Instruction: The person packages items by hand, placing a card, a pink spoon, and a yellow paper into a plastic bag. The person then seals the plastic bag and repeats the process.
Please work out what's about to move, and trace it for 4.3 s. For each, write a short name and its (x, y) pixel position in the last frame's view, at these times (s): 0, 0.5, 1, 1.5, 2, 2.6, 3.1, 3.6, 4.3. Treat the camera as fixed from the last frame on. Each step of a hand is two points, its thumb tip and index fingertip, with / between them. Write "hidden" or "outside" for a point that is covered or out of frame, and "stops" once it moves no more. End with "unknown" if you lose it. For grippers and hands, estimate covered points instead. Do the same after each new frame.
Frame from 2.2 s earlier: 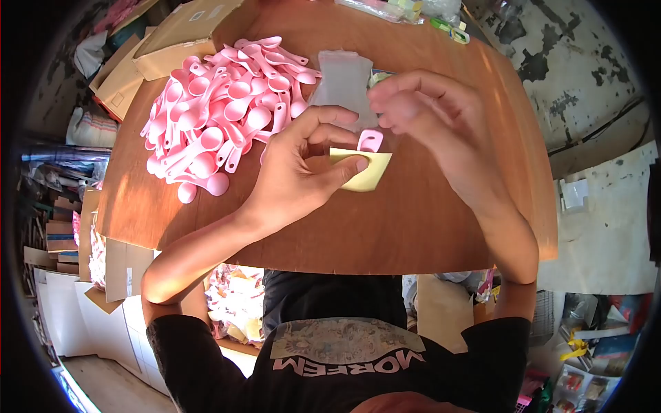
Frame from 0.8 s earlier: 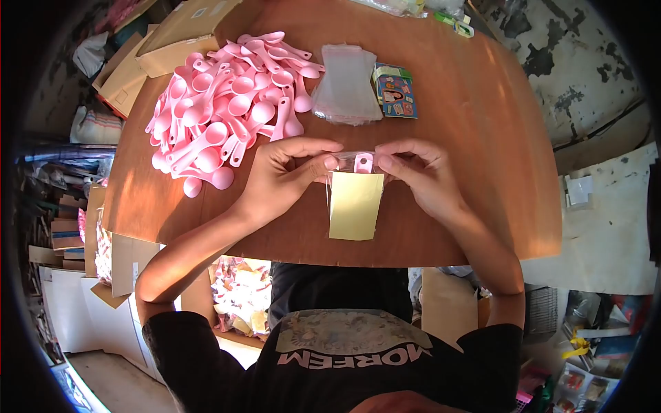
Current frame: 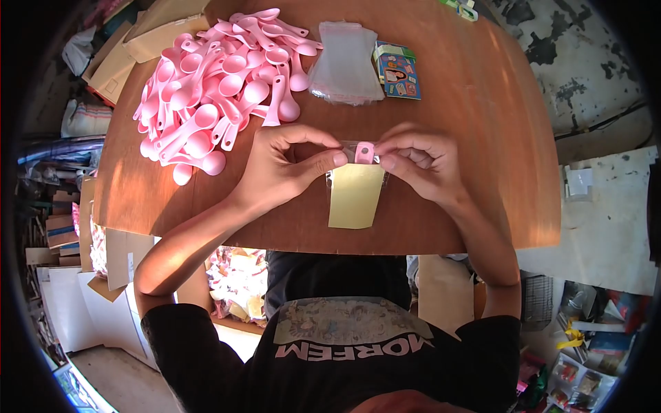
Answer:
clear packet with pink spoon and yellow-backed card: (355, 186) (340, 185) (226, 281) hidden hidden hidden hidden hidden hidden
clear plastic bag: hidden hidden hidden (332, 59) (347, 64) (378, 125) (325, 113) (319, 117) (345, 115)
blue picture card with yellow back: (398, 73) (398, 73) (398, 73) (398, 73) (398, 73) (398, 73) (394, 66) (411, 56) (351, 115)
left hand: (333, 155)/(337, 149) (334, 188)/(338, 154) (231, 277)/(228, 263) (234, 324)/(254, 301) (313, 110)/(326, 90) (345, 129)/(353, 108) (314, 92)/(318, 77) (314, 95)/(315, 73) (351, 110)/(357, 85)
right hand: (385, 158)/(377, 151) (366, 189)/(369, 153) (378, 160)/(378, 138) (344, 76)/(341, 70) (357, 65)/(357, 63) (385, 125)/(380, 121) (409, 86)/(407, 72) (459, 58)/(457, 53) (388, 101)/(386, 91)

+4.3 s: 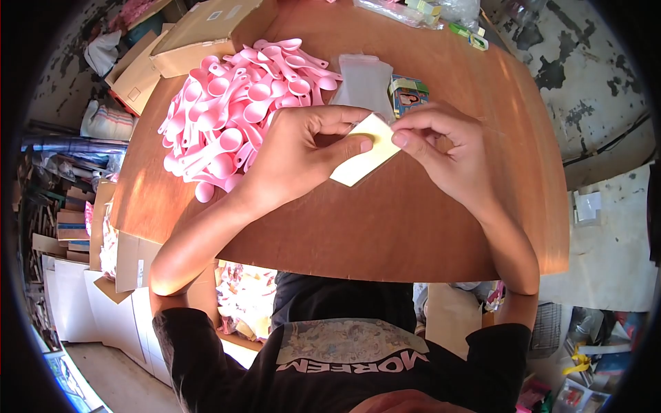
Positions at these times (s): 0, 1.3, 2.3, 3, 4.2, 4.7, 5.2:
clear plastic bag: (362, 151) (351, 150) (231, 204) (215, 200) (238, 206) (242, 210) (246, 214)
blue picture card with yellow back: (367, 150) (349, 153) (203, 201) (195, 198) (217, 199) (219, 203) (222, 207)
pink plastic spoon: hidden hidden hidden (315, 116) (322, 199) (327, 218) (321, 222)
left hand: (366, 147)/(373, 122) (366, 171)/(365, 132) (200, 190)/(201, 167) (192, 186)/(191, 169) (256, 192)/(208, 166) (268, 199)/(219, 168) (253, 200)/(212, 171)
right hand: (400, 139)/(399, 130) (375, 145)/(374, 134) (326, 80)/(322, 71) (321, 121)/(317, 128) (346, 215)/(332, 187) (353, 232)/(338, 214) (346, 231)/(331, 214)

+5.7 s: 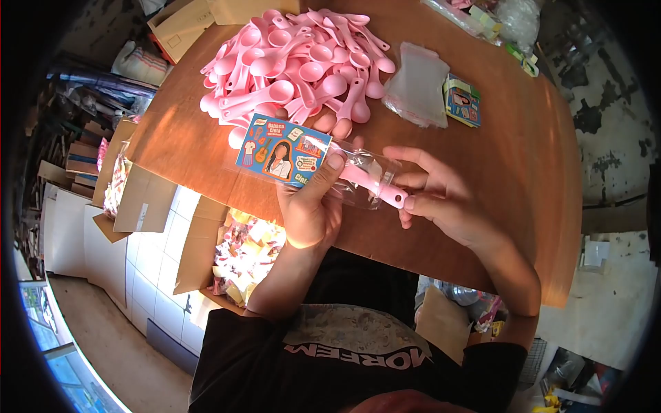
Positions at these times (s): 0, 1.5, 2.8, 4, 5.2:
clear plastic bag: (315, 163) (300, 172) (493, 133) (444, 190) (453, 154)
blue picture card with yellow back: (283, 151) (269, 157) (479, 144) (433, 213) (446, 164)
pink plastic spoon: (358, 177) (345, 179) (499, 141) (445, 192) (467, 154)
left hand: (336, 158)/(290, 112) (329, 171)/(293, 120) (403, 219)/(455, 231) (436, 173)/(453, 144) (442, 180)/(395, 73)
right hand: (403, 199)/(385, 158) (395, 191)/(384, 166) (523, 109)/(523, 98) (486, 154)/(480, 140) (478, 149)/(477, 138)

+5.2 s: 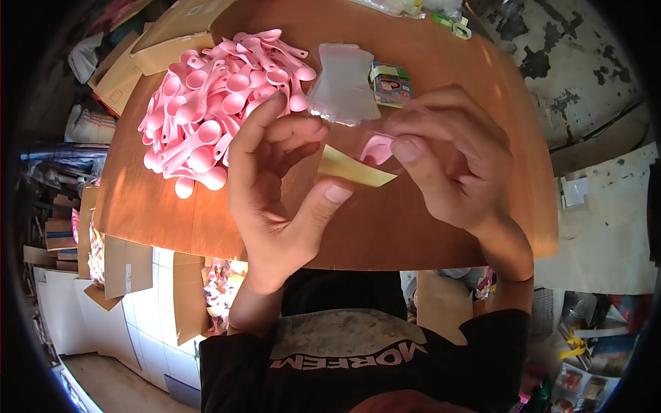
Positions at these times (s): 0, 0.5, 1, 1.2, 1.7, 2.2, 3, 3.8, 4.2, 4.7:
clear plastic bag: (359, 157) (342, 178) (342, 189) (340, 196) (338, 210) (340, 207) hidden hidden hidden hidden
blue picture card with yellow back: (354, 169) (343, 204) (342, 215) (341, 219) (338, 224) (340, 220) hidden hidden hidden hidden
pink plastic spoon: (376, 152) (350, 176) (346, 183) (345, 184) (342, 189) (344, 188) hidden hidden hidden hidden
clear plastic bag: hidden hidden hidden hidden hidden hidden (337, 85) (341, 93) (340, 184) (297, 181)
left hand: (354, 188)/(278, 95) (357, 178)/(331, 127) (328, 170)/(326, 157) (321, 174)/(322, 161) (306, 183)/(319, 173) (324, 188)/(317, 173) (230, 289)/(225, 276) (312, 173)/(320, 139) (333, 194)/(330, 182) (298, 167)/(292, 131)
right hand: (386, 143)/(383, 130) (371, 157)/(364, 149) (362, 162)/(353, 155) (364, 164)/(355, 156) (369, 172)/(357, 170) (362, 193)/(354, 176) (354, 95)/(355, 90) (366, 123)/(369, 123) (384, 139)/(389, 138) (402, 101)/(400, 95)

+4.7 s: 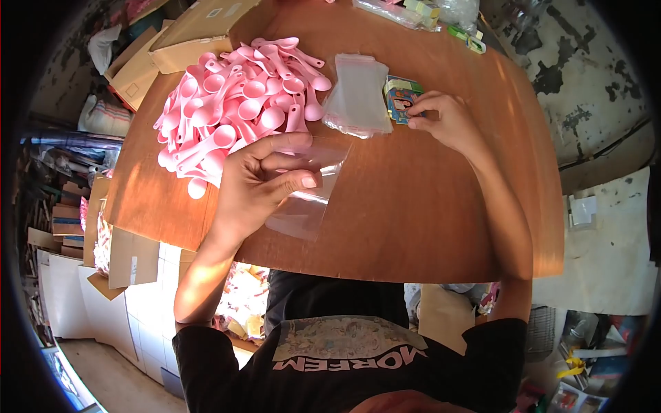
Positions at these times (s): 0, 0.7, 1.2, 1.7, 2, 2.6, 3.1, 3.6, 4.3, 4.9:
clear plastic bag: (308, 191) (320, 176) (312, 176) (313, 193) (312, 192) (316, 191) (306, 201) (304, 201) stops
blue picture card with yellow back: (404, 101) (345, 102) (360, 89) (365, 99) (385, 76) (365, 89) (355, 94) (353, 97) (343, 149) (304, 191)
left hand: (310, 178)/(306, 142) (319, 164)/(324, 146) (321, 160)/(325, 150) (323, 162)/(329, 142) (320, 163)/(323, 138) (324, 182)/(329, 139) (317, 160)/(328, 145) (315, 166)/(328, 148) (320, 163)/(325, 166) (320, 157)/(330, 131)
right hand: (415, 116)/(413, 109) (389, 79)/(380, 78) (405, 70)/(396, 70) (403, 84)/(406, 78) (433, 63)/(433, 61) (407, 73)/(403, 72) (395, 76)/(389, 74) (394, 75)/(387, 75) (364, 119)/(367, 121) (336, 164)/(324, 153)

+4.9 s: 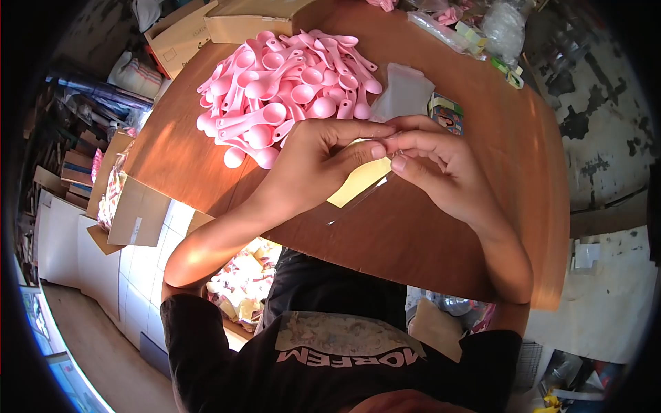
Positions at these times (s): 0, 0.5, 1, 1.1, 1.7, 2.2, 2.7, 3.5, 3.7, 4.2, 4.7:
clear plastic bag: (353, 186) (336, 198) (306, 181) (287, 176) (234, 170) (233, 171) (248, 168) (251, 173) (261, 171) (306, 178) (455, 147)
blue picture card with yellow back: (358, 178) (333, 203) (294, 165) (277, 154) (206, 159) (205, 161) (224, 158) (225, 167) (232, 165) (279, 174) (438, 165)
pink plastic spoon: hidden hidden hidden hidden hidden (367, 65) (350, 190) (336, 181) (327, 183) (298, 174) (463, 150)
left hand: (381, 150)/(391, 130) (371, 150)/(381, 127) (242, 153)/(330, 134) (263, 148)/(316, 137) (211, 152)/(229, 138) (210, 155)/(222, 134) (272, 154)/(248, 125) (285, 170)/(249, 129) (295, 175)/(266, 130) (328, 175)/(324, 149) (387, 253)/(402, 198)
right hand: (395, 159)/(385, 147) (365, 177)/(366, 174) (337, 194)/(336, 179) (322, 209)/(310, 190) (340, 68)/(344, 60) (393, 80)/(393, 76) (394, 193)/(384, 190) (380, 189)/(370, 186) (377, 192)/(365, 187) (355, 185)/(359, 158) (474, 120)/(473, 123)

